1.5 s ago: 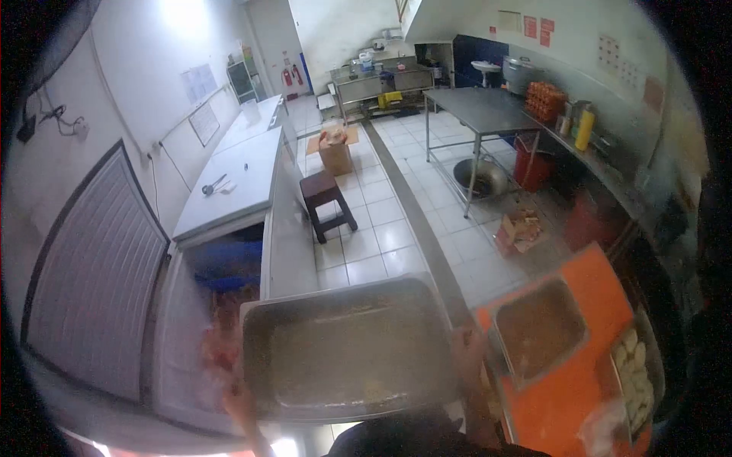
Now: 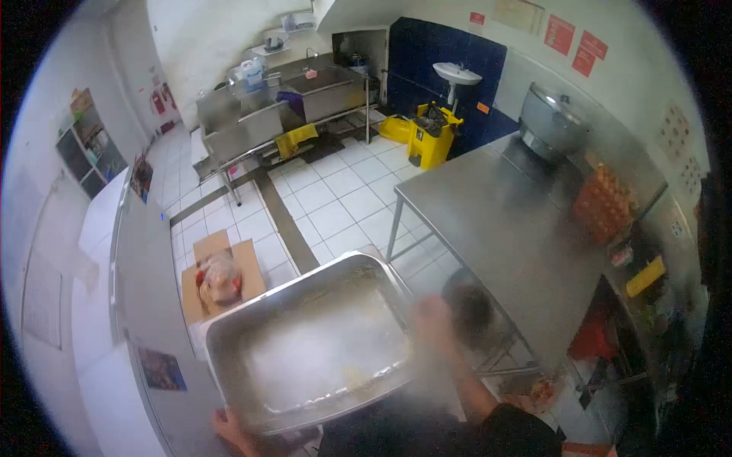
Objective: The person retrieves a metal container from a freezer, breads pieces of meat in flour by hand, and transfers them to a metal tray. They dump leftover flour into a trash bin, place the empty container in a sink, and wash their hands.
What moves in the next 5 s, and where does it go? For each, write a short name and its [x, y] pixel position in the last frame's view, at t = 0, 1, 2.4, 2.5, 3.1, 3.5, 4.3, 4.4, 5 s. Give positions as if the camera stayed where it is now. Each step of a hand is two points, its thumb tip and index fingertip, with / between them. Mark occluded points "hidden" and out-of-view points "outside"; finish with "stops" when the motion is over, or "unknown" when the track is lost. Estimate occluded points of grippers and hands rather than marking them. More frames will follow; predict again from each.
large rectangular steel container: [311, 343] [323, 113] [330, 97] [329, 101] stops
left hand: [227, 407]/[225, 410] [266, 120]/[265, 123] [306, 99]/[303, 99] [306, 101]/[303, 102] [309, 58]/[305, 59] [309, 60]/[312, 60] [318, 61]/[319, 63] stops
right hand: [415, 305]/[421, 304] [367, 80]/[369, 82] [351, 77]/[352, 78] [353, 83]/[354, 83] [328, 68]/[326, 72] [323, 66]/[318, 69] [319, 59]/[316, 61] [318, 55]/[314, 57] [320, 57]/[318, 63]

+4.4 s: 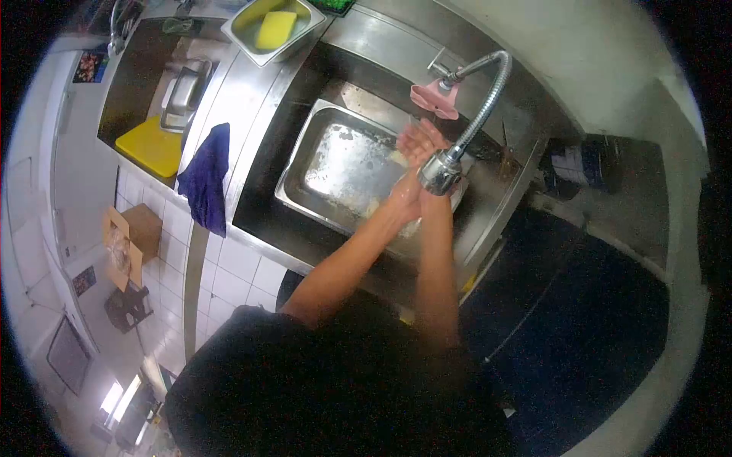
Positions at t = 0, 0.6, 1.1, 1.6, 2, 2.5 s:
left hand: [428, 151]/[429, 149] [435, 157]/[433, 142] [419, 199]/[424, 184] [310, 278]/[325, 236] [159, 284]/[159, 271] [172, 341]/[174, 340]
right hand: [441, 146]/[428, 121] [433, 164]/[413, 152] [421, 210]/[415, 197] [345, 252]/[378, 225] [137, 317]/[139, 305] [124, 301]/[124, 297]

